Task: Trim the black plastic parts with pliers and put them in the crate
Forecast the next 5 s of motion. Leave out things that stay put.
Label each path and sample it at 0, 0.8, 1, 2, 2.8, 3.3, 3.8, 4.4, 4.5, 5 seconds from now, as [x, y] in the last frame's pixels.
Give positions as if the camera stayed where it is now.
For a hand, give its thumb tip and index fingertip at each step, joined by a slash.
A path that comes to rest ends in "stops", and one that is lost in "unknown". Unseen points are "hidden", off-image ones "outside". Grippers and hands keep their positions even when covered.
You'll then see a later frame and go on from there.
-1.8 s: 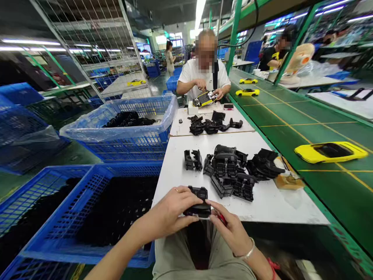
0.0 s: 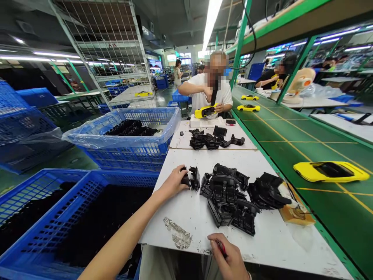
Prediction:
black plastic part: [185, 178] [183, 236] [180, 243] [179, 254] [184, 261] stops
red-handled cutting tool: [221, 248] [217, 267] [214, 267] [203, 266] [201, 266] [199, 263] [199, 263] [200, 263] [200, 264] [199, 260]
left hand: [186, 188]/[188, 174] [178, 255]/[171, 250] [174, 264]/[171, 263] [184, 264]/[180, 236] [186, 274]/[187, 250] stops
right hand: [212, 242]/[207, 240] [204, 245]/[200, 239] unknown

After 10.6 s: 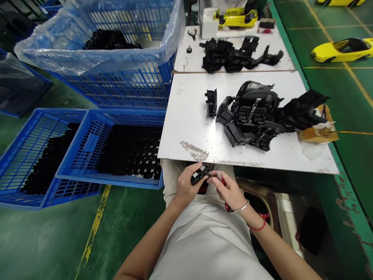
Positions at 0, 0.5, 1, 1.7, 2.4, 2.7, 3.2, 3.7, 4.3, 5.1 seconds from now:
black plastic part: [199, 174] [200, 176] [200, 171] [199, 165] stops
red-handled cutting tool: [224, 191] [223, 185] [221, 173] [213, 167] stops
left hand: [205, 176]/[202, 165] [209, 190]/[201, 162] [206, 182]/[204, 168] [205, 172]/[205, 163] stops
right hand: [213, 178]/[211, 176] [208, 179]/[206, 167] [216, 172]/[214, 171] [216, 169]/[212, 167] [219, 169]/[213, 168] [220, 169]/[213, 167] [220, 170]/[213, 169] [217, 170]/[213, 170] stops

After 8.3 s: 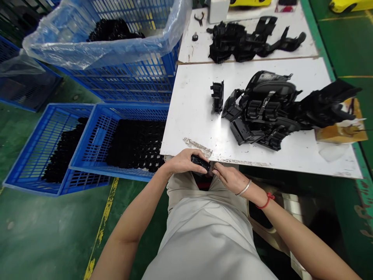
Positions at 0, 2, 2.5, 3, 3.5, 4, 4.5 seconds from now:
black plastic part: [200, 163] [211, 163] [207, 170] [182, 153] [225, 64] [248, 36] [245, 48]
red-handled cutting tool: [216, 168] hidden hidden [224, 168] [227, 164] stops
left hand: [208, 172]/[207, 163] [208, 193]/[207, 180] [204, 196]/[203, 187] [152, 174]/[162, 158] [230, 58]/[235, 41] [261, 29]/[269, 5] [225, 111]/[231, 85]

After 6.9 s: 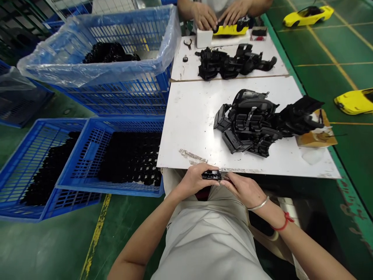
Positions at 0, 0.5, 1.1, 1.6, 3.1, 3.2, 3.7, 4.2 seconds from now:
black plastic part: [212, 176] [212, 176] [212, 175] [211, 176] [208, 178] [208, 178] [208, 177] [211, 185]
red-handled cutting tool: [228, 179] [226, 179] [225, 178] [225, 179] [224, 180] [224, 181] [223, 180] [227, 186]
left hand: [220, 184]/[219, 170] [220, 185]/[218, 170] [219, 184]/[218, 170] [219, 183]/[218, 170] [218, 187]/[217, 172] [218, 187]/[217, 172] [218, 185]/[216, 171] [217, 192]/[213, 172]
right hand: [223, 182]/[227, 185] [222, 182]/[227, 184] [219, 181]/[225, 182] [218, 181]/[225, 184] [227, 185]/[227, 188] [229, 185]/[228, 188] [229, 183]/[227, 186] [219, 183]/[220, 180]

